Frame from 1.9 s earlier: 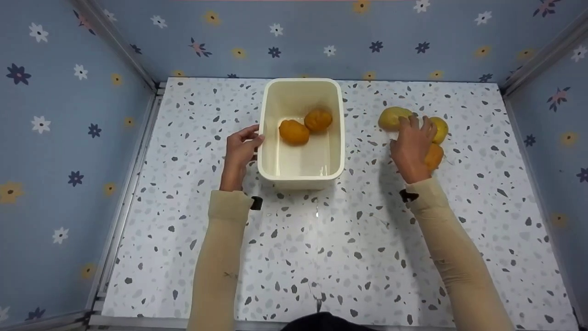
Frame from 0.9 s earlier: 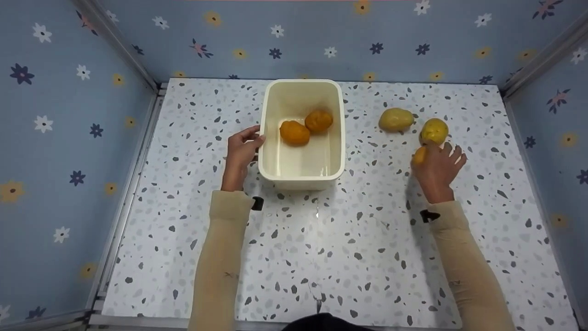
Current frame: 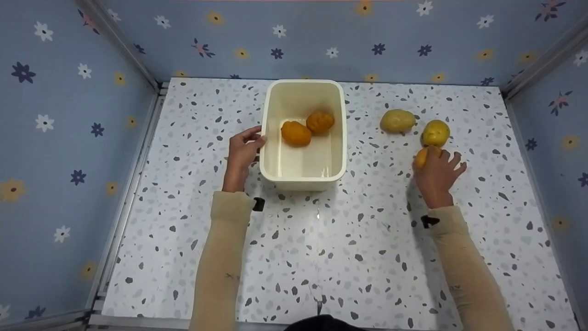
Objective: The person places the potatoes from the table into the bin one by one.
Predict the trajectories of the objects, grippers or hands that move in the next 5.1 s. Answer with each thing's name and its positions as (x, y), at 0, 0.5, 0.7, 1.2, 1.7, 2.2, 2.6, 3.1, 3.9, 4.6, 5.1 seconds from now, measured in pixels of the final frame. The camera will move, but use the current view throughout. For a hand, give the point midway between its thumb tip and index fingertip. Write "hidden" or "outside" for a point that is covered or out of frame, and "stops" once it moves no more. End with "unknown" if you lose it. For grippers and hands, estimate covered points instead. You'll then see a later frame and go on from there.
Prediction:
orange potato: (428, 159) (429, 159) (430, 159) (430, 158) (428, 154) (422, 147) (417, 139) (410, 133) (398, 125) (391, 120) (385, 116)
right hand: (417, 152) (418, 152) (419, 151) (419, 150) (417, 148) (410, 140) (406, 132) (400, 126) (389, 120) (379, 116) (372, 113)

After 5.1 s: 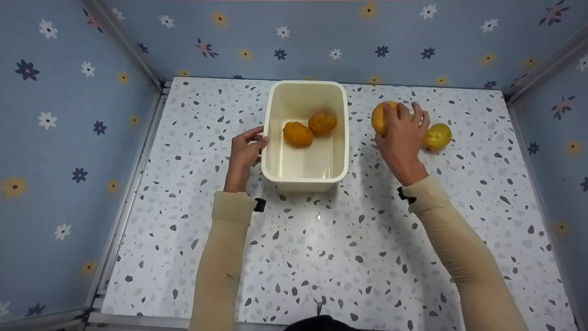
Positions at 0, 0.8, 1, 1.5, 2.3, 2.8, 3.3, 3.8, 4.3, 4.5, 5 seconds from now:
orange potato: (388, 118) (367, 111) (363, 110) (347, 108) (330, 107) (320, 109) (316, 105) (309, 98) (299, 97) (298, 98) (297, 105)
right hand: (375, 115) (355, 107) (350, 106) (335, 106) (317, 104) (306, 106) (303, 103) (298, 97) (287, 95) (286, 96) (285, 103)

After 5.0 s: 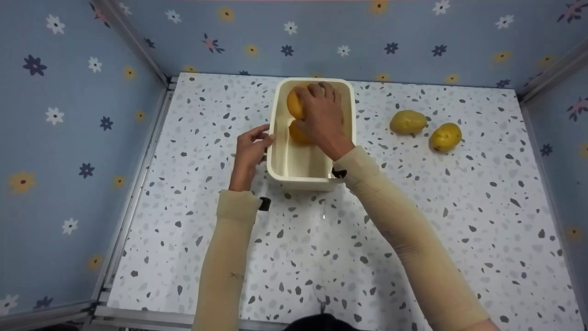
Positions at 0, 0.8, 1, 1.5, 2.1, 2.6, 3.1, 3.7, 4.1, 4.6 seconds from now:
orange potato: (303, 103) (297, 123) (295, 128) (293, 135) (294, 143) (295, 149) (298, 156) (304, 158) stops
right hand: (291, 100) (285, 121) (284, 126) (283, 134) (285, 141) (284, 146) (289, 146) (287, 133) (292, 120) (320, 105)

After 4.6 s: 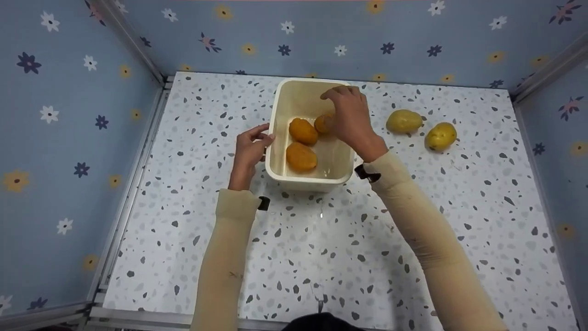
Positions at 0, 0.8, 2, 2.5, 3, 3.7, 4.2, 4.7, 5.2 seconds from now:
pale greenish-yellow potato: (404, 121) (404, 121) (403, 121) (403, 122) (403, 121) (404, 126) (402, 124) (397, 111) (380, 100)
right hand: (318, 104) (376, 111) (397, 120) (394, 119) (395, 118) (395, 119) (398, 119) (388, 108) (371, 98)

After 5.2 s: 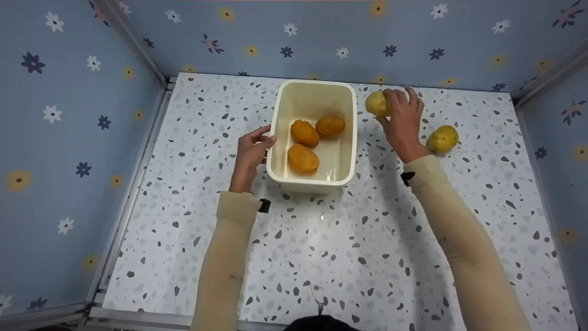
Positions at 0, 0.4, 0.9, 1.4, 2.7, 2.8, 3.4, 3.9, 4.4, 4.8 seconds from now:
pale greenish-yellow potato: (382, 103) (364, 100) (342, 107) (330, 115) (321, 111) (321, 110) (320, 105) (320, 112) (320, 117) (320, 122)
right hand: (373, 101) (356, 99) (336, 105) (325, 109) (316, 106) (317, 104) (315, 101) (312, 109) (312, 112) (311, 116)

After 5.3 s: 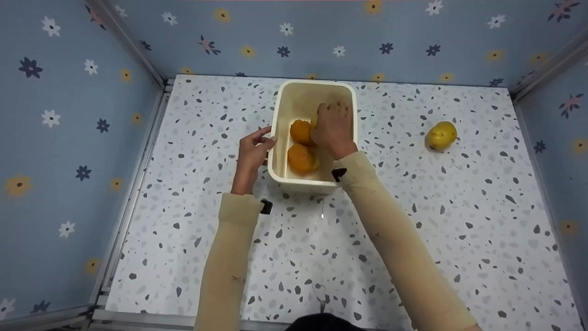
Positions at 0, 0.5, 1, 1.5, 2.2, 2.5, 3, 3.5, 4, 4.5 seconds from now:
pale greenish-yellow potato: (319, 126) (329, 155) stops
right hand: (310, 117) (312, 116) (311, 114) (309, 107) (325, 87) (349, 91) (386, 106) (412, 119) (427, 126) (432, 131)

